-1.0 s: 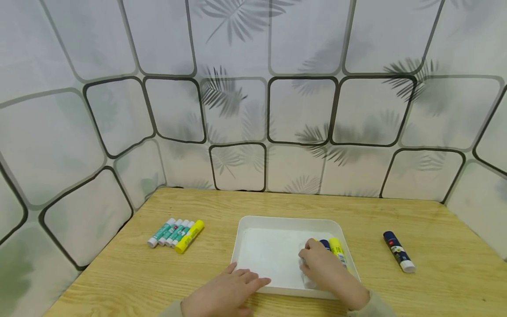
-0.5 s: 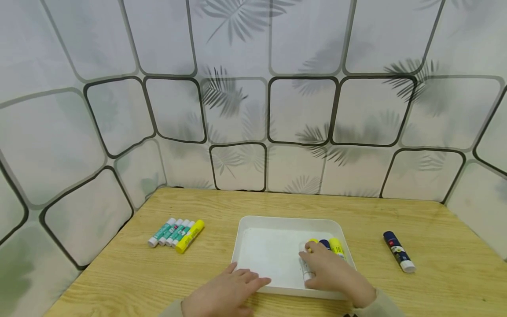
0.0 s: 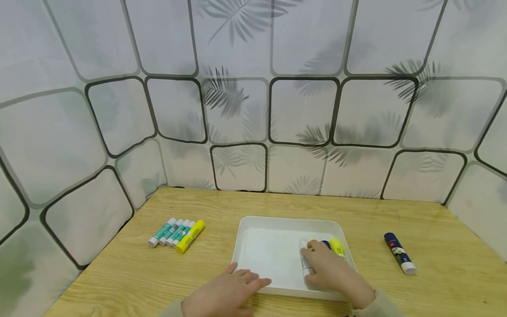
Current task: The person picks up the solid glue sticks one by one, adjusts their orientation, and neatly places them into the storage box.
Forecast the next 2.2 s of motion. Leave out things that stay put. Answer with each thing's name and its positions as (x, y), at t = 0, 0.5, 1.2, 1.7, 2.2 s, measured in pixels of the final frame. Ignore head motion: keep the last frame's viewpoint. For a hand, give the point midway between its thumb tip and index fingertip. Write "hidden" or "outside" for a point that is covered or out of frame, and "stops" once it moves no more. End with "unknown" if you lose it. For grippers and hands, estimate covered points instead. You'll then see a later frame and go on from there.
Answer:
right hand: (303, 263) (302, 263) (322, 240) (355, 228) (377, 233)

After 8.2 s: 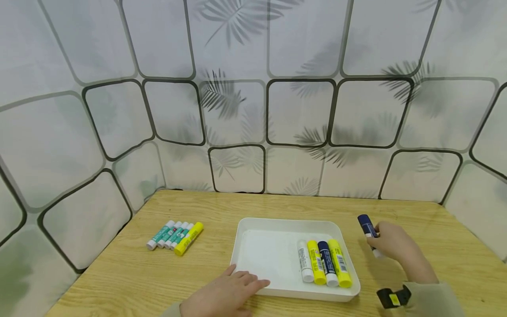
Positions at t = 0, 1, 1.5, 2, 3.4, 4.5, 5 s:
navy blue glue stick with white base: (371, 236) (356, 233) (354, 233) (351, 234) (304, 232) (285, 254) (283, 257)
right hand: (371, 236) (358, 234) (355, 235) (352, 235) (304, 235) (285, 256) (284, 260)

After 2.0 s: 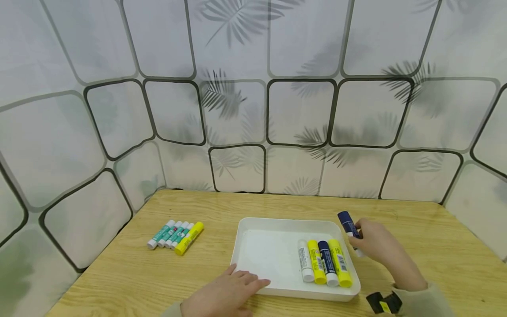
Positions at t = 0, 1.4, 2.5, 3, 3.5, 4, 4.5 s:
navy blue glue stick with white base: (351, 233) (304, 232) (286, 253) (283, 257) (285, 259) (289, 257) (293, 259)
right hand: (353, 235) (304, 235) (285, 256) (284, 259) (283, 255) (284, 252) (287, 256)

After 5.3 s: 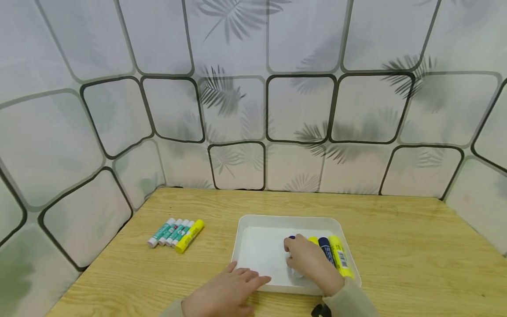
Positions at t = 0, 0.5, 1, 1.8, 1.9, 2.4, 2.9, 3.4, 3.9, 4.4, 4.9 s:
left hand: (262, 296) (262, 296) (262, 296) (262, 295) (262, 295) (262, 294) (262, 287) stops
right hand: (286, 256) (277, 260) (287, 277) (310, 290) (316, 293) (326, 295) (324, 285) (326, 284) (325, 274) (322, 271) (320, 278)

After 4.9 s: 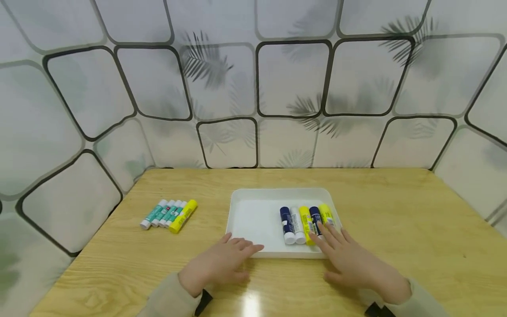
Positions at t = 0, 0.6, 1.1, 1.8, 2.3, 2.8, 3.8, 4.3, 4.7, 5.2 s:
left hand: (258, 261) (257, 262) (257, 261) (223, 218) (189, 195) (183, 209) (182, 218) (181, 220) (181, 221) (180, 224)
right hand: (316, 253) (320, 265) (319, 265) (319, 268) (318, 265) (315, 249) (317, 254) (318, 255) (317, 257) (319, 263)

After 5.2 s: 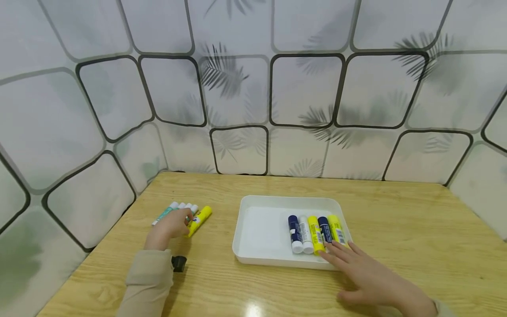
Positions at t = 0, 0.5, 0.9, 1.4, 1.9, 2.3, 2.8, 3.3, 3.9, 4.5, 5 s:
yellow glue stick: (199, 221) (199, 222) (199, 221) (200, 221) (211, 212) (230, 212) (248, 217) (256, 219) (256, 226) stops
left hand: (191, 226) (195, 226) (197, 225) (196, 224) (207, 218) (225, 220) (242, 226) (252, 227) (253, 232) stops

